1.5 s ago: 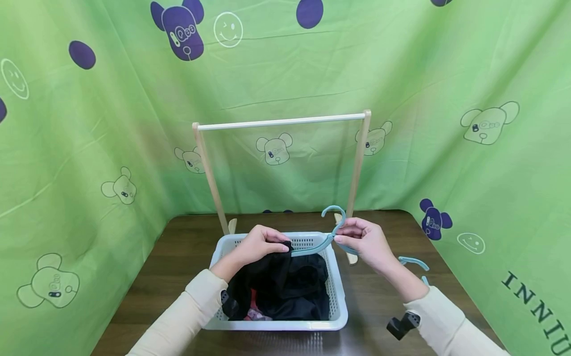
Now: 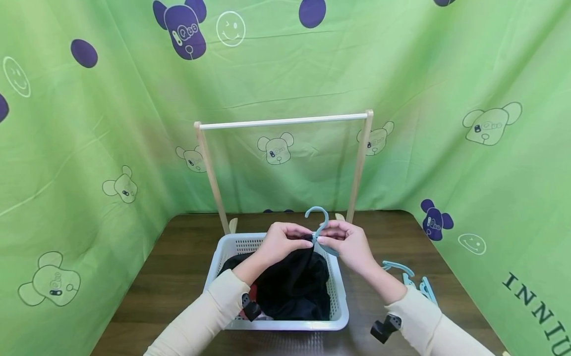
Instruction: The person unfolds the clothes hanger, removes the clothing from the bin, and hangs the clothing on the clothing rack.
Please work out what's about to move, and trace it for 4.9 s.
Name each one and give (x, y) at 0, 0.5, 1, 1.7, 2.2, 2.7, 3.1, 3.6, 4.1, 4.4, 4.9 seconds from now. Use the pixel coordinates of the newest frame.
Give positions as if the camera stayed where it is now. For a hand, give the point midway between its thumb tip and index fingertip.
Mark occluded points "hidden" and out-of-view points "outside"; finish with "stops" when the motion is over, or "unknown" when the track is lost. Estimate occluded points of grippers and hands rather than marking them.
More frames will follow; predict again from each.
light blue folding hanger: (316, 236) (315, 236) (312, 235) (302, 224) (297, 215) (294, 209) (290, 206) (286, 202) (277, 200) (272, 200) (268, 204)
black T-shirt: (290, 283) (290, 282) (288, 281) (286, 274) (284, 271) (284, 268) (282, 266) stops
left hand: (328, 239) (328, 239) (325, 237) (316, 227) (311, 218) (308, 212) (305, 208) (301, 205) (291, 202) (286, 202) (282, 206)
right hand: (334, 233) (333, 233) (330, 230) (338, 225) (337, 231) (332, 248) (330, 258) (332, 266) (344, 266) (349, 260) (359, 249)

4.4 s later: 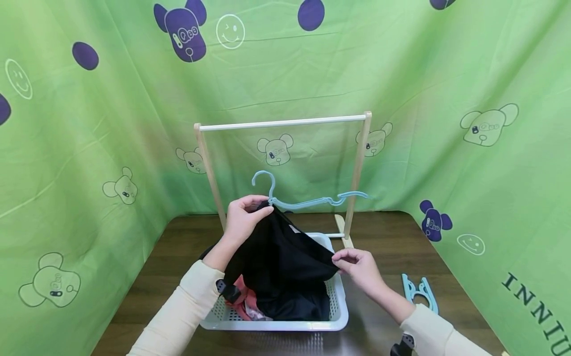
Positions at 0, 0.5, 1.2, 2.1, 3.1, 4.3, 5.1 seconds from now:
light blue folding hanger: (271, 201) (267, 204) (265, 211) (267, 215) (271, 217) (292, 221) (294, 224)
black T-shirt: (279, 263) (281, 264) (281, 265) (281, 268) (282, 269) (291, 272) (292, 272)
left hand: (285, 203) (281, 206) (278, 215) (280, 218) (283, 219) (306, 224) (306, 227)
right hand: (348, 260) (357, 249) (374, 235) (382, 231) (368, 231) (327, 230) (327, 232)

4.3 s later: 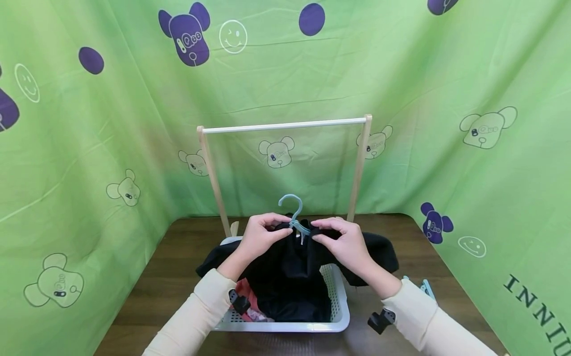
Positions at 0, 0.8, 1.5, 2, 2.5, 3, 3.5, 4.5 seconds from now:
light blue folding hanger: (294, 222) (295, 225) (293, 225) (299, 215) (306, 206) (314, 198) (320, 190) (331, 167)
black T-shirt: (293, 272) (294, 272) (293, 271) (293, 269) (295, 264) (298, 258) (303, 251) (315, 235)
left hand: (307, 225) (307, 228) (305, 227) (296, 227) (287, 215) (294, 208) (309, 198) (322, 173)
right hand: (328, 231) (328, 232) (327, 235) (332, 227) (339, 221) (346, 214) (350, 208) (360, 185)

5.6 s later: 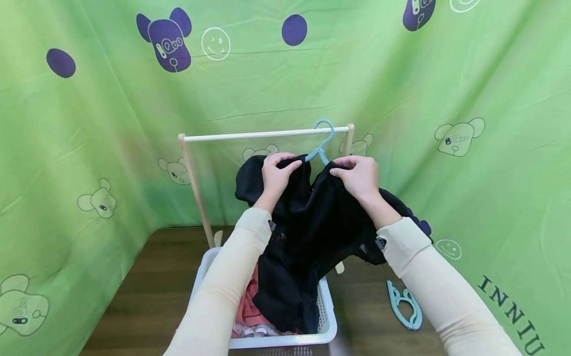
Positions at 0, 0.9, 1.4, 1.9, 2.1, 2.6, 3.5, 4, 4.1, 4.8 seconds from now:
left hand: (312, 158) (310, 159) (310, 162) (310, 163) (311, 163) (310, 173) (297, 220) (293, 240) (294, 247) (296, 282)
right hand: (348, 165) (343, 164) (343, 168) (346, 168) (347, 168) (354, 167) (342, 214) (322, 259) (318, 267) (321, 280)

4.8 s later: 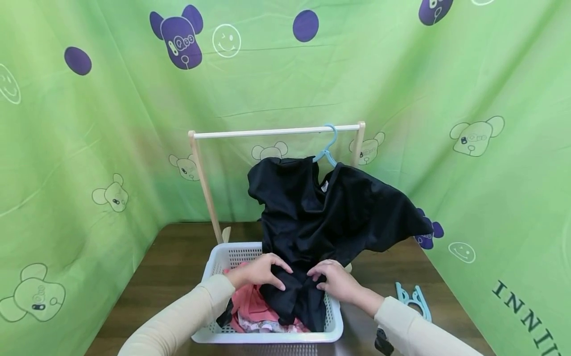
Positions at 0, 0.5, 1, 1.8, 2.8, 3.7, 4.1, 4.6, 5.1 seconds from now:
black T-shirt: (318, 224) (318, 225) (320, 222) (322, 215) (324, 205) (329, 200) stops
left hand: (303, 281) (302, 273) (314, 261) (324, 242) (318, 221) (340, 224) (339, 226) (333, 227) (327, 230)
right hand: (328, 280) (328, 271) (329, 256) (330, 240) (337, 217) (358, 202) (359, 212) (355, 221) (347, 227)

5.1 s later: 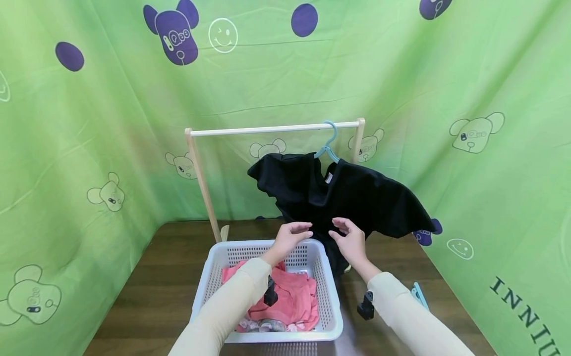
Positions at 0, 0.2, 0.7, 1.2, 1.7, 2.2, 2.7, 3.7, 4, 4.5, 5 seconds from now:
light blue folding hanger: (419, 296) (419, 296) (419, 296) (419, 296) (419, 296) (419, 296) (419, 296) (413, 309) (410, 312) (408, 309) (407, 303)
left hand: (326, 229) (322, 231) (308, 242) (290, 257) (276, 272) (243, 275) (227, 274) stops
right hand: (346, 225) (346, 228) (346, 237) (356, 249) (378, 262) (406, 282) (427, 299) (436, 302) (437, 300) (434, 299) (428, 289)

